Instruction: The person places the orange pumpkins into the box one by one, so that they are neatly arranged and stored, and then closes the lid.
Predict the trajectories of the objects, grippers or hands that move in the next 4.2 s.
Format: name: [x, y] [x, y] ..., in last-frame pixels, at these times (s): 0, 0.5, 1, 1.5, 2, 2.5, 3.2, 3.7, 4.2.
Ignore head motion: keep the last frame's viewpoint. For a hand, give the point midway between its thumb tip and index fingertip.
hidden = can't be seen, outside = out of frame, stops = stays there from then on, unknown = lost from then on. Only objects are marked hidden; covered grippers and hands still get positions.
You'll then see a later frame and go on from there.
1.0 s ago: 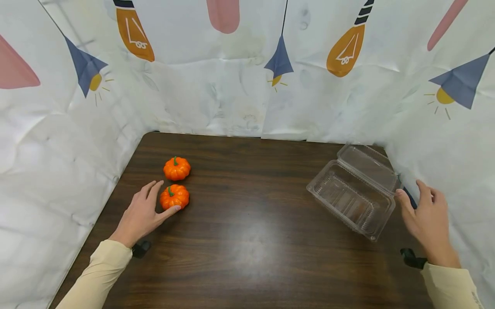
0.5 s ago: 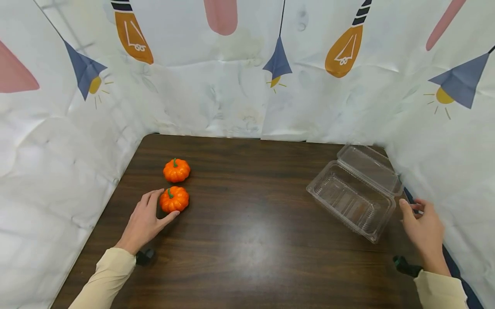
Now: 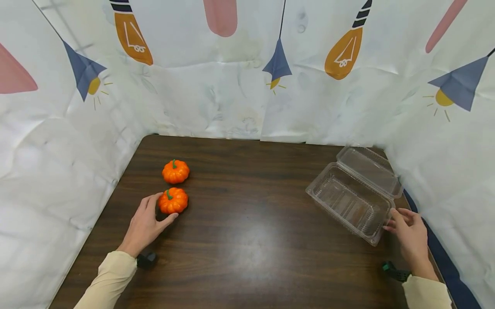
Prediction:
small orange pumpkin: [174, 201] [174, 201] [173, 201] [173, 201] [175, 201] [180, 200] [191, 193] [203, 191] [209, 191]
clear plastic box with hinged lid: [355, 195] [355, 195] [354, 195] [353, 195] [351, 194] [346, 196] [329, 198] [314, 198] [299, 197]
left hand: [159, 205] [159, 205] [158, 205] [159, 204] [160, 204] [165, 203] [178, 197] [189, 193] [197, 195]
right hand: [391, 211] [384, 213] [383, 212] [382, 211] [379, 212] [373, 216] [358, 212] [343, 208] [328, 205]

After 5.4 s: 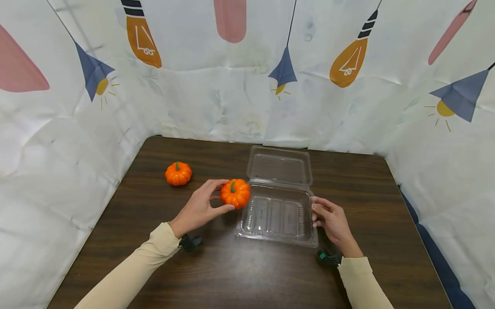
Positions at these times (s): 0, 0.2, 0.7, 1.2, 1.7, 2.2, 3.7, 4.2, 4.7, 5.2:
small orange pumpkin: [235, 194] [242, 195] [254, 197] [264, 198] [270, 203] [275, 210] [280, 218] stops
clear plastic box with hinged lid: [278, 197] [274, 197] [268, 196] [266, 194] [265, 195] stops
left hand: [223, 196] [230, 197] [243, 199] [254, 200] [261, 203] [267, 209] [274, 217] [272, 216] [269, 211] [262, 200]
right hand: [305, 202] [301, 201] [295, 199] [292, 198] [291, 197] stops

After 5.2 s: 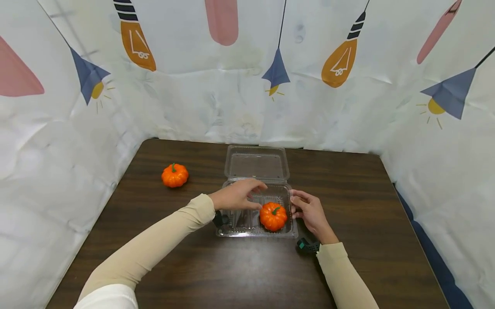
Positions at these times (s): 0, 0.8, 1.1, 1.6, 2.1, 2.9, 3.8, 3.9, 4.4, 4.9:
left hand: [257, 200] [228, 182] [218, 177] [199, 170] [179, 168] [154, 167] [158, 173] [159, 173] stops

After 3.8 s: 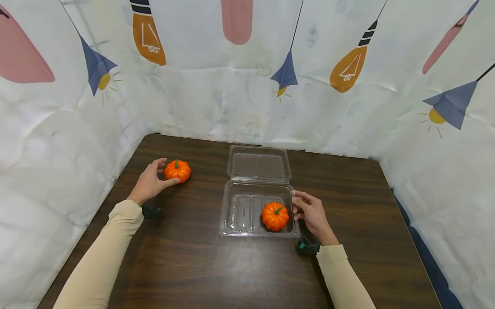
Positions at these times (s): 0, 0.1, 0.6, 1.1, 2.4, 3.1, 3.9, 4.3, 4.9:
small orange pumpkin: [178, 172] [178, 172] [179, 171] [180, 172] [183, 172] [192, 171] [207, 171] [215, 172] [226, 176]
left hand: [162, 169] [163, 169] [165, 170] [165, 171] [167, 171] [174, 170] [187, 169] [195, 170] [207, 176]

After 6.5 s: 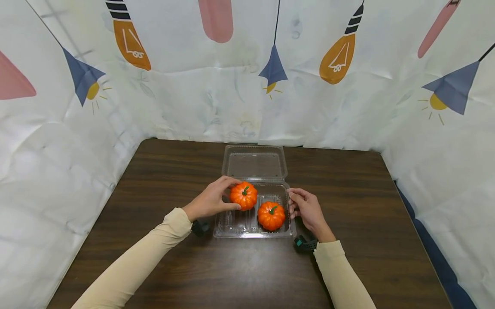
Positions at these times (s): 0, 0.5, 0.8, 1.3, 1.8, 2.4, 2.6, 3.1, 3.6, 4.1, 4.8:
small orange pumpkin: [244, 197] [246, 204] [245, 205] [244, 209] stops
left hand: [234, 197] [237, 204] [236, 205] [236, 210] [233, 209] [223, 189] [218, 181] [211, 171] [212, 167] [213, 164] [216, 165]

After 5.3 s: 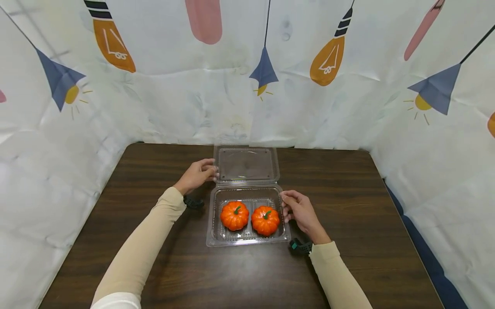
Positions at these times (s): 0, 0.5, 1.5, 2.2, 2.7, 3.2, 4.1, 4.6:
clear plastic box with hinged lid: [247, 197] [247, 195] [248, 195] [247, 199] [248, 206] [247, 208] stops
left hand: [206, 164] [206, 161] [208, 158] [200, 159] [207, 176] [208, 181] [207, 192] [207, 199]
right hand: [274, 197] [274, 197] [275, 197] [274, 197] [274, 198] [274, 197] [280, 200] [282, 204]

